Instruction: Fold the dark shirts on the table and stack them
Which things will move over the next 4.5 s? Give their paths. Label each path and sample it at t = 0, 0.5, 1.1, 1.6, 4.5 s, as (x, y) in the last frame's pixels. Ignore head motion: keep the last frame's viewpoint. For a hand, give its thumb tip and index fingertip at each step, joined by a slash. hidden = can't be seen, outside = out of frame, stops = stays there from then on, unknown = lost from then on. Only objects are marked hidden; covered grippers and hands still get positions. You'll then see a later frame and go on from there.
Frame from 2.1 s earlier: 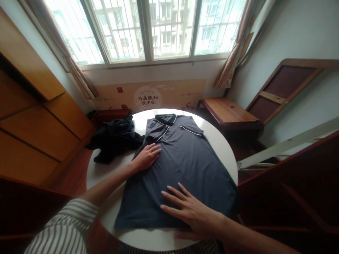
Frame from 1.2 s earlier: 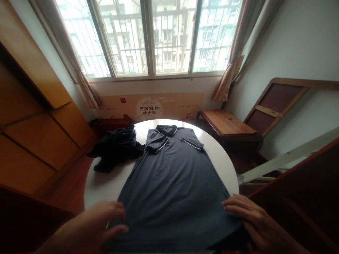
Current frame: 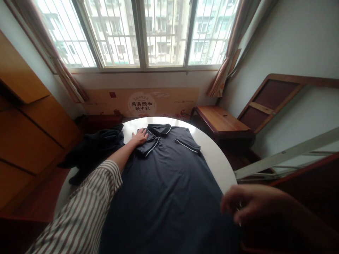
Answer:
gray polo shirt with white trim: (167, 183) (167, 183) (167, 183) (166, 188) (169, 155)
left hand: (148, 134)/(146, 129) (146, 133)/(145, 128) (147, 137)/(149, 132) outside/(119, 248) (137, 131)/(136, 131)
right hand: (234, 218)/(221, 210) (168, 131)/(168, 128) (175, 152)/(172, 148) outside/(219, 239) (193, 127)/(195, 130)

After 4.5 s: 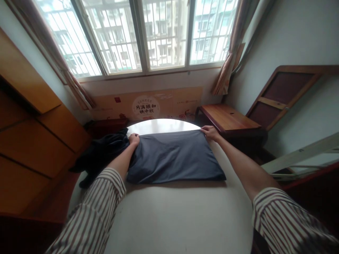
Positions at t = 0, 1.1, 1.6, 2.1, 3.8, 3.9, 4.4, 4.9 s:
gray polo shirt with white trim: (175, 157) (173, 155) (182, 174) (177, 183) (204, 180) (206, 180) (206, 171) (207, 178)
left hand: (142, 134)/(141, 134) (138, 178)/(147, 175) (110, 143)/(119, 134) (154, 150)/(153, 145) (221, 179)/(212, 154) (227, 183)/(219, 157) (215, 213)/(216, 204) (205, 170)/(210, 170)
right hand: (198, 127)/(200, 130) (220, 176)/(205, 171) (271, 135)/(271, 121) (188, 148)/(186, 139) (195, 143)/(199, 150) (200, 147)/(205, 149) (206, 147)/(206, 140) (215, 163)/(223, 147)

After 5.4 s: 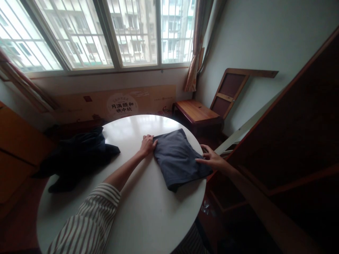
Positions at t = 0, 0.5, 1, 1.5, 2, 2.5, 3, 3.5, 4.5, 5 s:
gray polo shirt with white trim: (180, 158) (179, 159) (177, 158) (175, 155) (176, 156) (177, 160) (163, 159) (156, 161) stops
left hand: (156, 141)/(154, 137) (154, 138)/(153, 138) (157, 139)/(157, 139) (167, 183)/(164, 186) (166, 145)/(168, 144) (152, 140)/(149, 135) (138, 143)/(138, 140) (147, 154)/(153, 150) (140, 158)/(129, 151) (144, 155)/(137, 145)
right hand: (196, 160)/(199, 146) (198, 163)/(200, 148) (194, 161)/(194, 154) (180, 179)/(170, 175) (161, 174)/(159, 163) (158, 202)/(153, 174) (137, 200)/(136, 174) (168, 155)/(169, 148) (161, 148)/(166, 147) (161, 149)/(163, 143)

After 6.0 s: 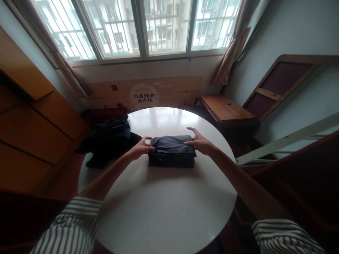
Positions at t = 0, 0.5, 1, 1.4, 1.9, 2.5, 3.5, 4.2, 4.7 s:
gray polo shirt with white trim: (172, 151) (171, 155) (171, 153) (173, 131) (170, 159) stops
left hand: (156, 148)/(152, 140) (163, 143)/(166, 137) (160, 147)/(158, 142) (154, 137)/(157, 130) (149, 155)/(151, 152) (153, 177)/(148, 175) (165, 171)/(160, 174) (167, 161)/(170, 153) (168, 174)/(162, 157)
right hand: (183, 144)/(186, 129) (171, 142)/(169, 136) (182, 143)/(183, 138) (190, 131)/(183, 122) (191, 153)/(187, 149) (154, 145)/(155, 145) (166, 141)/(170, 139) (170, 141)/(168, 141) (172, 143)/(172, 136)

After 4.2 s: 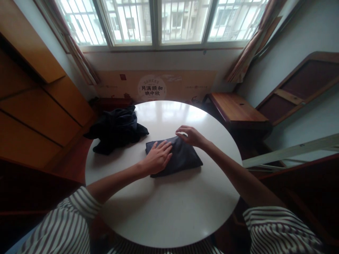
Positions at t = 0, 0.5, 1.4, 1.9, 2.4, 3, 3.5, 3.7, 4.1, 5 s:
gray polo shirt with white trim: (175, 156) (174, 155) (182, 148) (214, 139) stops
black shirt: hidden hidden hidden hidden hidden hidden (129, 116) (149, 116) (161, 144) hidden
pile of navy and dark shirts: (117, 129) (117, 129) (117, 129) (117, 129) (117, 129) (117, 129) (117, 139) (127, 138) (124, 140) (133, 137)
left hand: (171, 155)/(174, 148) (171, 168)/(166, 151) (172, 149)/(171, 139) (206, 138)/(205, 133) (211, 162)/(206, 149) (151, 120)/(149, 116) (116, 84)/(118, 84) (142, 93)/(143, 92) (176, 173)/(175, 170) (156, 145)/(157, 132)
right hand: (176, 136)/(174, 136) (178, 139)/(178, 131) (193, 148)/(195, 140) (226, 142)/(229, 137) (194, 128)/(195, 123) (190, 134)/(188, 137) (187, 140)/(187, 143) (181, 141)/(184, 128) (178, 148)/(169, 141) unknown

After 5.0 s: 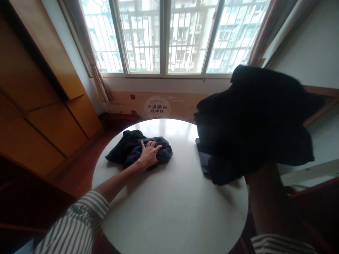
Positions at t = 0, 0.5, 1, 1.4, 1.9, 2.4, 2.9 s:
black shirt: hidden hidden (186, 159) (176, 162) (183, 174) (183, 144) (181, 147)
pile of navy and dark shirts: (140, 150) (125, 143) (128, 146) stops
left hand: (160, 159)/(162, 147) (152, 140)/(151, 135) (171, 146)/(167, 148) (156, 134)/(148, 126) (161, 155)/(159, 149) (141, 116)/(143, 113) (175, 173)/(178, 165)

